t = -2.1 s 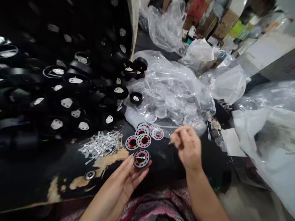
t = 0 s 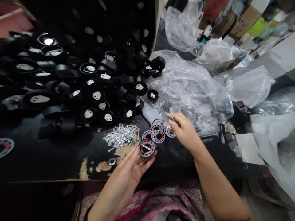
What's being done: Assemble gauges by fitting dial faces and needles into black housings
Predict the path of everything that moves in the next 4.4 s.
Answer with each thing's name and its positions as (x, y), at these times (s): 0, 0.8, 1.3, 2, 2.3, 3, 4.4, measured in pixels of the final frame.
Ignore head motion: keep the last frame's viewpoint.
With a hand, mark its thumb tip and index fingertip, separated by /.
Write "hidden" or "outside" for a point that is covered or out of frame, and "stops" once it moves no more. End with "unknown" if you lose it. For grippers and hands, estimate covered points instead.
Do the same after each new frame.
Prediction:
black gauge with dial and needle: (147, 148) (137, 158) hidden hidden hidden hidden hidden
black gauge housing: (48, 128) (48, 128) (24, 126) (124, 155) (134, 154) (127, 154) (114, 154)
grey and red dial face: (158, 136) (158, 136) (158, 136) (158, 136) (161, 136) (144, 145) (113, 154)
clear plastic gauge cover: (170, 118) (137, 158) hidden hidden hidden hidden hidden
left hand: (141, 144)/(149, 142) (143, 157)/(143, 145) (37, 136)/(22, 123) (124, 157)/(126, 146) (127, 151)/(135, 143) (112, 152)/(126, 143) (116, 151)/(118, 146)
right hand: (167, 121)/(162, 115) (139, 137)/(140, 152) (120, 165)/(120, 173) (137, 148)/(139, 145) (161, 137)/(160, 133) (143, 150)/(146, 142) (140, 133)/(140, 136)

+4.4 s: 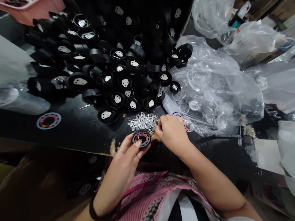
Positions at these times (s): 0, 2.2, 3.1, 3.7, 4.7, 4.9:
black gauge housing: (142, 139) (180, 133) (181, 140) (185, 139) (178, 137) (176, 136)
grey and red dial face: (142, 139) (176, 133) (179, 141) (179, 140) (174, 138) (172, 137)
white gauge needle: hidden (174, 133) (175, 137) (176, 140) (172, 138) (171, 137)
left hand: (142, 136)/(143, 133) (170, 132)/(176, 134) (178, 139)/(181, 138) (172, 136)/(177, 136) (167, 133)/(168, 127) (167, 134)/(168, 129)
right hand: (159, 123)/(159, 126) (232, 130)/(232, 127) unknown

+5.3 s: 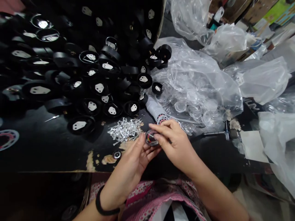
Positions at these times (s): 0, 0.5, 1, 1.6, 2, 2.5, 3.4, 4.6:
black gauge housing: (152, 138) (152, 146) (147, 149) (134, 147) (133, 160) (136, 168) hidden hidden
black gauge housing: (81, 125) (81, 125) (81, 125) (81, 125) (81, 125) (81, 125) hidden (148, 149)
grey and red dial face: (152, 138) hidden hidden (131, 149) hidden hidden hidden hidden
grey and red dial face: (156, 132) (156, 132) (156, 132) (156, 132) (156, 132) (156, 132) (156, 132) (149, 151)
clear plastic gauge cover: (152, 138) (153, 149) (148, 152) (131, 149) (131, 164) (133, 172) hidden hidden
left hand: (147, 132)/(155, 132) (158, 147)/(159, 136) (151, 153)/(149, 138) (123, 143)/(132, 136) (122, 144)/(137, 150) (126, 149)/(135, 163) unknown
right hand: (161, 133)/(151, 125) (156, 126)/(157, 142) (151, 123)/(151, 140) (128, 160)/(141, 154) (125, 174)/(136, 161) (127, 179)/(144, 181) (156, 138)/(155, 127) (150, 145)/(153, 140)

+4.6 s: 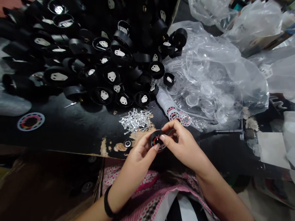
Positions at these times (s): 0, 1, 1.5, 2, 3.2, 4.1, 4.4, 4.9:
black gauge housing: (158, 141) (123, 129) (149, 128) (154, 132) (176, 138) (174, 134) (177, 138) (183, 132)
grey and red dial face: (159, 142) (125, 129) (149, 128) (155, 133) (175, 138) (174, 134) (177, 138) (182, 132)
white gauge needle: hidden (146, 130) (152, 132) (155, 136) (166, 138) (172, 137) (174, 137) (173, 133)
small black-handled hammer: (227, 132) (227, 132) (227, 132) (227, 132) (232, 130) (227, 133) (225, 134) (235, 134)
left hand: (159, 143)/(159, 132) (130, 129)/(136, 124) (151, 129)/(150, 120) (156, 135)/(153, 128) (161, 133)/(166, 132) (173, 138)/(176, 137) (170, 136)/(175, 136) (169, 131)/(172, 128)
right hand: (160, 136)/(163, 132) (146, 131)/(147, 132) (156, 132)/(157, 138) (159, 134)/(161, 140) (244, 125)/(237, 122) (181, 141)/(176, 150) (231, 130)/(225, 130) (212, 133)/(205, 130)

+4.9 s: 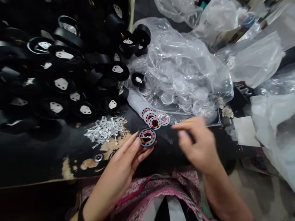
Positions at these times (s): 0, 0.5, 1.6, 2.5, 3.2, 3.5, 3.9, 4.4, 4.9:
black gauge housing: (147, 138) (142, 139) (140, 138) hidden hidden hidden hidden hidden hidden
black gauge housing: outside outside outside outside (101, 154) (122, 146) (117, 148) (119, 141) (123, 148)
grey and red dial face: (147, 138) (142, 139) (140, 138) hidden hidden hidden hidden hidden hidden
grey and red dial face: (155, 123) (155, 123) (155, 123) (155, 123) (155, 123) (154, 124) (152, 124) (131, 140) (135, 146)
left hand: (140, 136)/(146, 132) (141, 138)/(143, 137) (134, 133)/(142, 129) (22, 199)/(6, 182) (109, 158)/(113, 141) (118, 146)/(125, 134) (109, 139)/(126, 133) (122, 141)/(127, 131) (128, 148)/(131, 135)
right hand: (184, 131)/(177, 129) (145, 138)/(145, 141) (147, 132)/(135, 124) (121, 142)/(124, 148) (116, 146)/(122, 147) (155, 126)/(156, 118) (151, 124)/(152, 120) (137, 133)/(129, 132) (135, 139)/(139, 137)

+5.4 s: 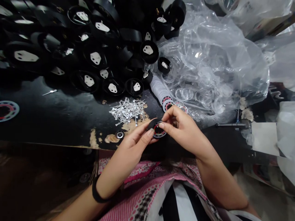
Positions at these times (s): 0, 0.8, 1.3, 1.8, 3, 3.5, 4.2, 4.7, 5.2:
black gauge housing: (157, 128) (113, 131) (126, 115) (134, 110) (157, 125) (177, 128) (174, 128) (174, 126) (171, 125)
grey and red dial face: (159, 130) (111, 130) (125, 114) (134, 109) (159, 124) (177, 127) (174, 128) (175, 126) (171, 125)
white gauge needle: hidden hidden (147, 119) (152, 120) (156, 124) (174, 127) (173, 127) (172, 126) hidden
small black-handled hammer: (230, 125) (230, 125) (230, 125) (230, 125) (234, 122) (190, 128) (216, 123) (231, 120) (236, 118)
left hand: (154, 128)/(158, 120) (113, 127)/(115, 121) (125, 114)/(133, 110) (139, 112)/(140, 104) (155, 123)/(156, 118) (171, 124)/(177, 126) (172, 126)/(176, 125) (167, 121)/(173, 123) (169, 121)/(171, 119)
right hand: (159, 124)/(163, 122) (135, 122)/(138, 124) (148, 119)/(154, 122) (156, 121)/(158, 126) (242, 113)/(233, 113) (200, 122)/(197, 128) (186, 123)/(183, 133) (241, 116)/(236, 113) (172, 124)/(171, 127)

